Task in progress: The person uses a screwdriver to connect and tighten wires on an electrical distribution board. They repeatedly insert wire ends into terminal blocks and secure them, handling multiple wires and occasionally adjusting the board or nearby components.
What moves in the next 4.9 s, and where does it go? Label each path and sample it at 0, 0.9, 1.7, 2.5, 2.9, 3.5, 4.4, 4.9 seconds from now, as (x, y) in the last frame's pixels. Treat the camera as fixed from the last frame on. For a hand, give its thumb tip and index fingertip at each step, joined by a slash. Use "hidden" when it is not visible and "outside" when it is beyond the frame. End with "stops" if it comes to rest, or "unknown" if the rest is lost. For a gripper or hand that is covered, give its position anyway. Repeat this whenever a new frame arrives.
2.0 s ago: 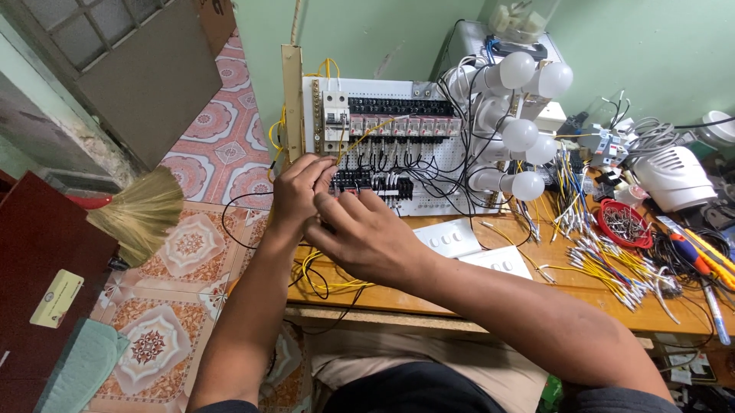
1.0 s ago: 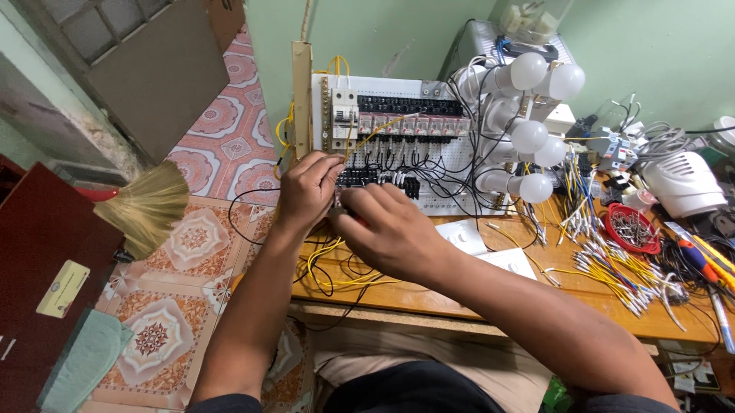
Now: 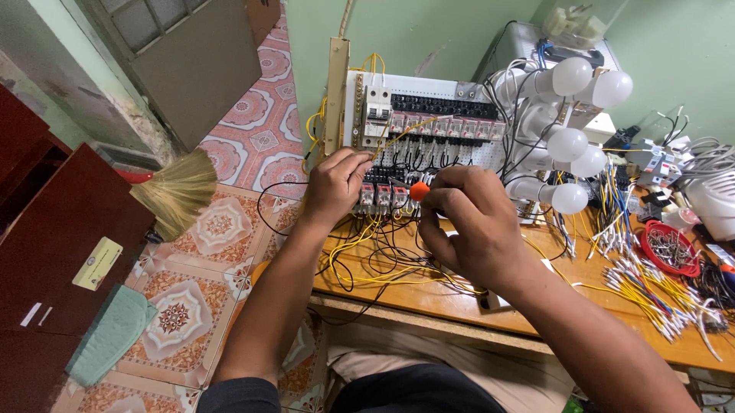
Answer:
orange and blue screwdriver: (419, 192) (412, 197) (411, 202) (413, 205) (414, 206) (412, 207) (412, 206) (407, 200)
right hand: (428, 203)/(427, 205) (419, 210)/(418, 210) (420, 214)/(416, 214) (421, 216)/(421, 218) (424, 218)/(420, 218) (422, 216)/(422, 218) (422, 216)/(419, 218) (416, 214)/(412, 216)

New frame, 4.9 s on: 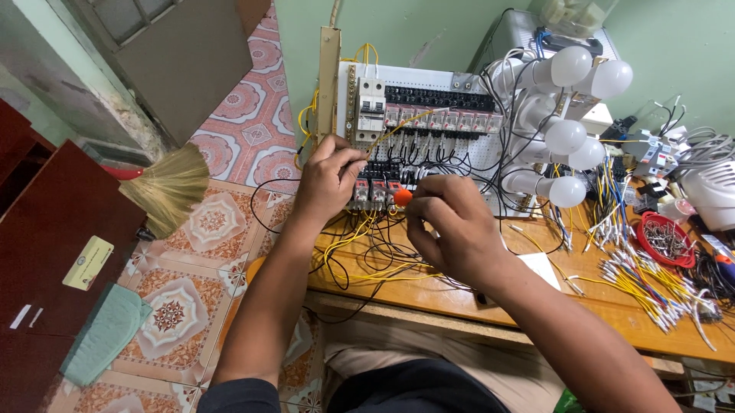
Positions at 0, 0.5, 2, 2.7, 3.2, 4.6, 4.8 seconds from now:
orange and blue screwdriver: (403, 197) (386, 191) (369, 191) (377, 191) hidden (683, 294) (688, 294)
short yellow wire with white ends: (377, 138) (369, 134) (365, 133) (363, 133) (358, 133) (376, 126) (376, 126)
left hand: (359, 160)/(362, 158) (362, 158)/(361, 158) (362, 159)/(361, 156) (364, 160)/(360, 155) (365, 164)/(362, 158) (682, 279)/(682, 260) (690, 252)/(686, 240)
right hand: (413, 211)/(409, 214) (389, 209)/(389, 210) (373, 220)/(358, 202) (380, 213)/(364, 189) (375, 220)/(369, 183) (668, 289)/(662, 289) (675, 287)/(666, 284)

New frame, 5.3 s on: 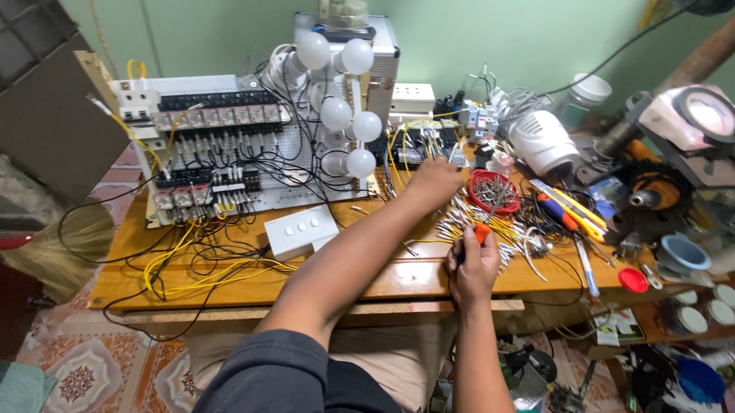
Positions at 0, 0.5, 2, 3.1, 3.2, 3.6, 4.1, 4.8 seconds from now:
orange and blue screwdriver: (481, 232) (480, 233) (450, 248) (298, 226) (300, 223) (303, 216) (298, 222) (267, 257)
yellow wire with white ends: hidden (460, 150) (275, 184) (317, 211) (316, 205) (308, 198) (314, 196) (159, 168)
left hand: (459, 185)/(459, 190) (469, 179)/(467, 182) (225, 188)/(227, 177) (244, 238)/(246, 239) (242, 238)/(242, 238) (241, 231)/(246, 232) (256, 237)/(260, 239) (254, 258)/(254, 251)
right hand: (470, 229)/(467, 228) (468, 231)/(466, 230) (429, 244)/(428, 261) (261, 233)/(264, 233) (263, 231)/(270, 238) (275, 217)/(276, 233) (272, 228)/(271, 231) (248, 269)/(258, 268)

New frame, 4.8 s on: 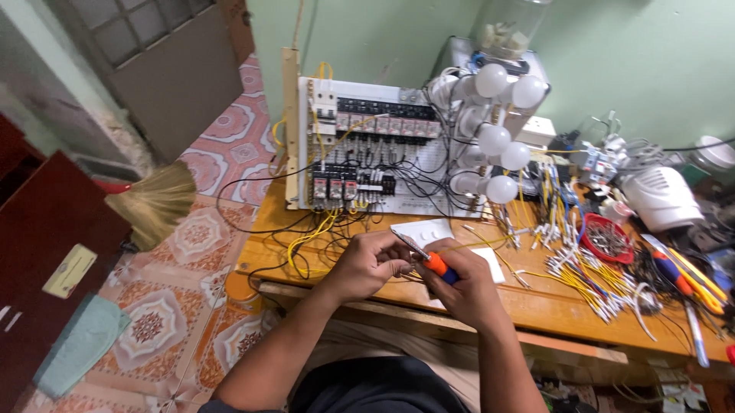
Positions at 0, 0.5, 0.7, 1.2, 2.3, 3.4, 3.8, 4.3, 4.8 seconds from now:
orange and blue screwdriver: (435, 264) (466, 268) (459, 265) (380, 220) (311, 179) hidden hidden hidden hidden
yellow wire with white ends: (353, 164) (251, 124) (274, 122) (340, 135) (341, 133) (347, 132) stops
left hand: (410, 260)/(410, 253) (299, 153)/(301, 148) (305, 153)/(308, 149) (313, 156)/(315, 151) stops
right hand: (417, 271)/(425, 272) (446, 271)/(445, 266) (441, 271)/(439, 266) (389, 241)/(396, 226) (303, 204)/(305, 201) (297, 198)/(286, 194) (295, 196)/(288, 189) stops

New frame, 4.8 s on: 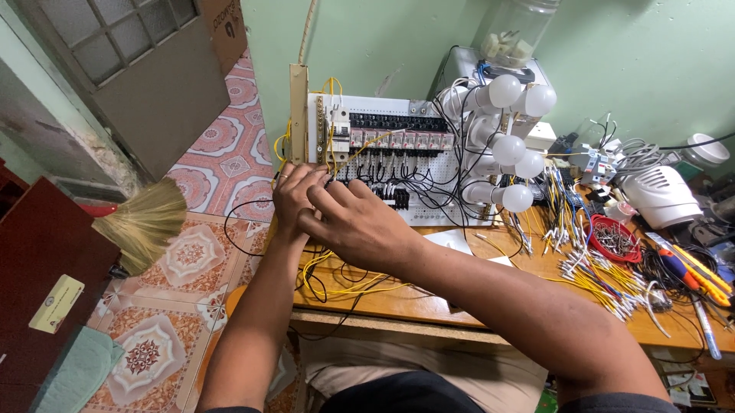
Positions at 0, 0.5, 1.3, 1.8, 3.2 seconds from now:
orange and blue screwdriver: hidden hidden (389, 198) (392, 204) (345, 200)
yellow wire with white ends: (359, 149) (359, 149) (338, 133) (362, 131) (356, 135)
right hand: (320, 221)/(309, 212) (321, 221)/(307, 215) (399, 205)/(400, 204) (403, 212)/(403, 209) (344, 220)/(347, 215)

